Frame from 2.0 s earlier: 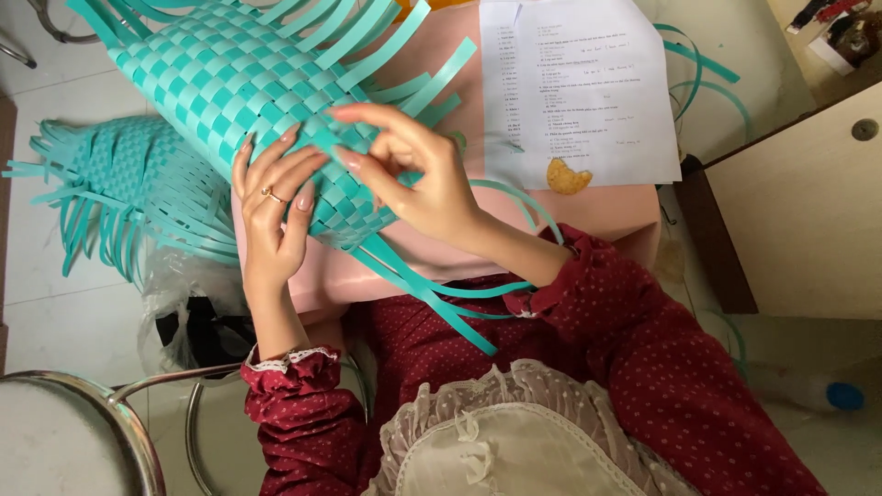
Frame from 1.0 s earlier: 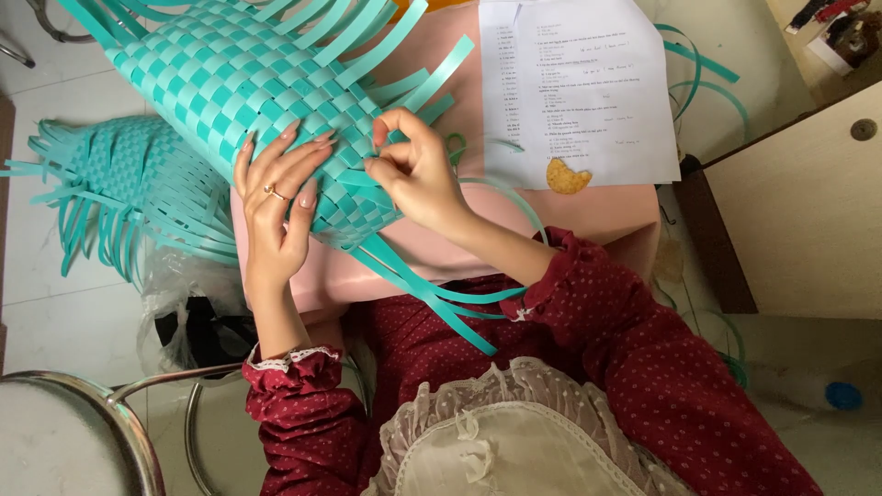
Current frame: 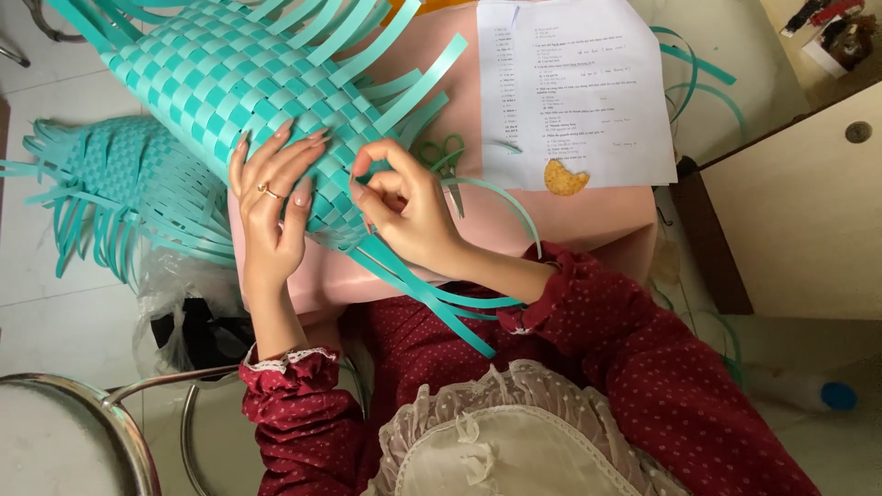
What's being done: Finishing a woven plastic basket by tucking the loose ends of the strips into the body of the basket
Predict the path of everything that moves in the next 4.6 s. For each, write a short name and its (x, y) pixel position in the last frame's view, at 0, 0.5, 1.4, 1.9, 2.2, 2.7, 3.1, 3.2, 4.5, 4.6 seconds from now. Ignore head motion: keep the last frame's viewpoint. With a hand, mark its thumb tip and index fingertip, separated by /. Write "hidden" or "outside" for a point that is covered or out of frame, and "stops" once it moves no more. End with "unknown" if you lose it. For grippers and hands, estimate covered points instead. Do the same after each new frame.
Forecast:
teal woven plastic basket: (249, 110) (252, 113) (261, 111) (257, 110) (259, 112) (260, 113) (260, 112) (257, 111) (268, 109) (268, 109)
left hand: (309, 177)/(329, 137) (314, 176)/(318, 128) (317, 187)/(263, 117) (317, 187)/(268, 120) (319, 187)/(273, 119) (322, 187)/(268, 120) (319, 193)/(275, 129) (321, 195)/(274, 131) (341, 175)/(286, 113) (341, 177)/(285, 114)
right hand: (361, 190)/(353, 172) (368, 186)/(384, 191) (318, 182)/(324, 153) (338, 181)/(391, 177) (348, 195)/(386, 203) (318, 173)/(337, 151) (281, 101)/(289, 83) (288, 118)/(287, 91) (372, 125)/(373, 87) (371, 125)/(370, 93)

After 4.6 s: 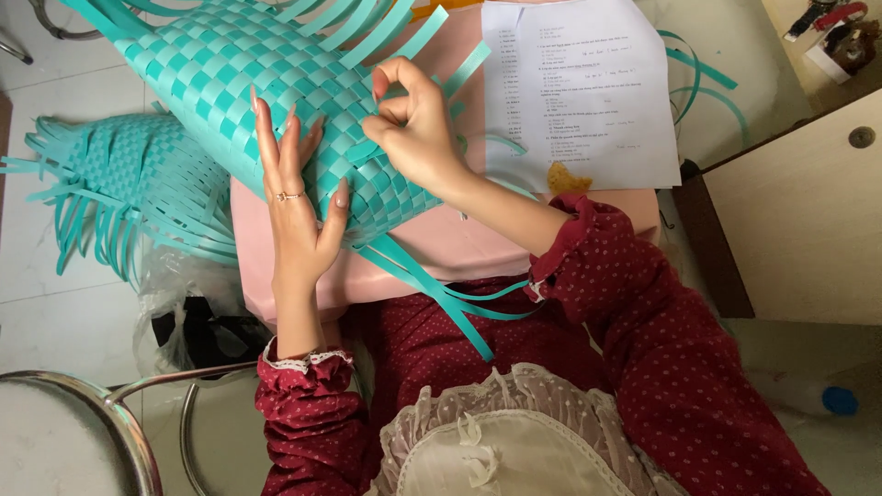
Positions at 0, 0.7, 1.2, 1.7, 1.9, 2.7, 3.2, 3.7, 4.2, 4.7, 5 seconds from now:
left hand: (348, 178)/(296, 116) (348, 176)/(296, 114) (348, 173)/(296, 113) (335, 180)/(350, 153) (332, 178)/(342, 145) (333, 180)/(311, 132) (331, 179)/(307, 132) (328, 180)/(305, 133) (323, 182)/(298, 133) (326, 181)/(303, 131) (332, 181)/(307, 133)
right hand: (379, 128)/(378, 97) (371, 124)/(372, 101) (368, 122)/(374, 101) (341, 128)/(340, 100) (357, 147)/(348, 138) (358, 141)/(356, 144) (352, 149)/(355, 151) (345, 151)/(352, 159) (338, 142)/(342, 141) (341, 175)/(334, 159) (340, 162)/(339, 159)

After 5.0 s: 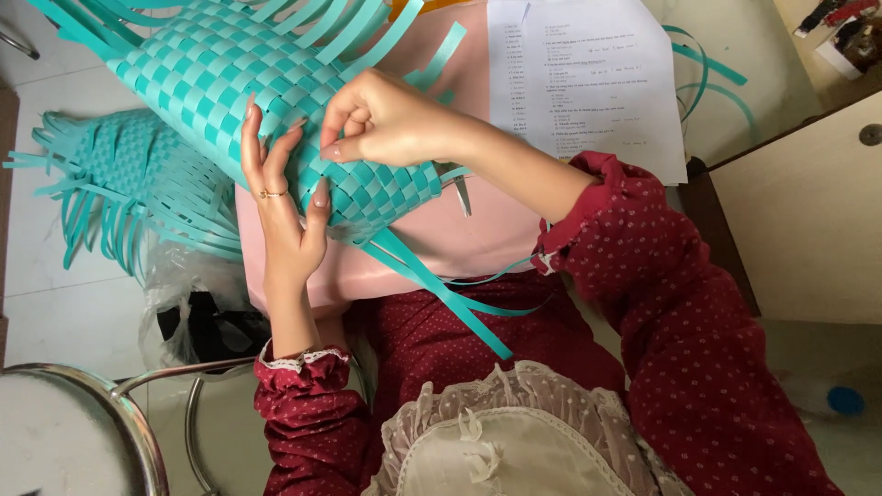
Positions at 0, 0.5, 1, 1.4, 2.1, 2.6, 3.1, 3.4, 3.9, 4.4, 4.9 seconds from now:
left hand: (328, 178)/(302, 129) (324, 183)/(300, 132) (323, 183)/(294, 129) (325, 186)/(299, 132) (325, 183)/(298, 127) (329, 183)/(299, 126) (319, 180)/(291, 128) (313, 176)/(276, 126) (325, 185)/(227, 137) (324, 187)/(240, 135) (328, 187)/(251, 133)
right hand: (337, 159)/(335, 156) (322, 137)/(330, 130) (339, 145)/(331, 124) (334, 150)/(331, 135) (331, 132)/(345, 130) (328, 137)/(348, 150) (338, 143)/(349, 153) (312, 134)/(330, 146) (291, 120)/(289, 93) (309, 152)/(302, 119) (278, 114)/(299, 92)

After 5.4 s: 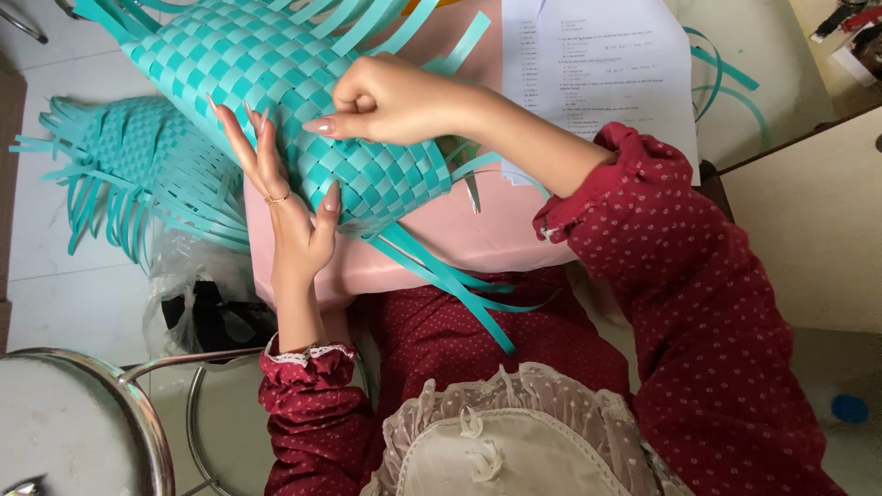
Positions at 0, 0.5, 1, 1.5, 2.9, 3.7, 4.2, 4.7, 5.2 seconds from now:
left hand: (341, 178)/(267, 121) (338, 181)/(271, 121) (338, 180)/(278, 117) (333, 177)/(273, 117) (300, 91)/(282, 90) (275, 118)/(285, 90) (282, 136)/(285, 105) (311, 115)/(289, 122) (284, 80)/(274, 87)
right hand: (319, 134)/(376, 135) (293, 116)/(300, 86) (325, 130)/(325, 111) (317, 141)/(369, 135) (326, 145)/(364, 145) (322, 139)/(365, 146) (323, 149)/(369, 148) (327, 161)/(362, 151) (327, 152)/(366, 145)

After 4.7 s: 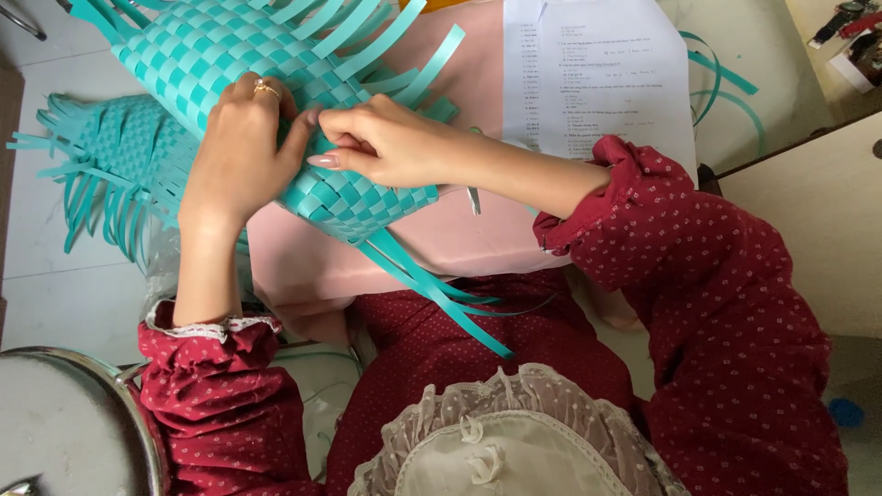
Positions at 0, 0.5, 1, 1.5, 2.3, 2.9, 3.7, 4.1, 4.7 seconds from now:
left hand: (309, 116)/(288, 123) (282, 81)/(273, 88) (284, 88)/(277, 88) (294, 118)/(285, 117) (294, 108)/(281, 111) (298, 132)/(293, 130) (262, 63)/(257, 86) (211, 50)/(216, 75) (270, 192)/(224, 139)
right hand: (325, 163)/(361, 153) (325, 154)/(364, 147) (299, 146)/(351, 142) (303, 159)/(353, 147) (295, 128)/(332, 122) (302, 157)/(356, 148) (294, 118)/(340, 112) (291, 127)/(318, 97) (244, 115)/(242, 114)

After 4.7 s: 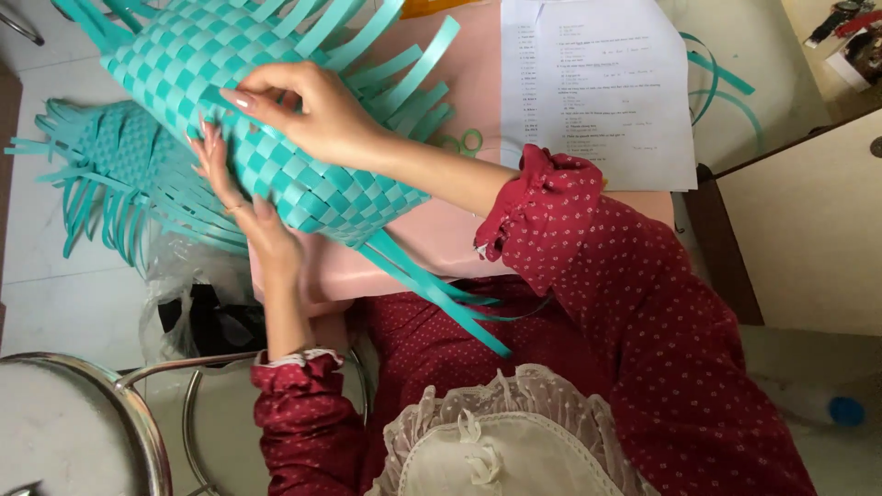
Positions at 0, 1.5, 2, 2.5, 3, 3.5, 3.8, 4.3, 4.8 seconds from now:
teal woven plastic basket: (267, 113) (287, 188) stops
left hand: (264, 185)/(215, 129) (408, 219)/(294, 151) (409, 222)/(298, 151) (411, 220)/(299, 150) (413, 219)/(303, 148) (414, 220)/(301, 150) (414, 220)/(302, 150) stops
right hand: (236, 105)/(234, 103) (372, 158)/(362, 142) (355, 168)/(343, 146) (339, 162)/(347, 96) (374, 183)/(341, 129) (367, 189)/(339, 134) (374, 186)/(336, 141) (376, 192)/(355, 179) (373, 191)/(351, 178)

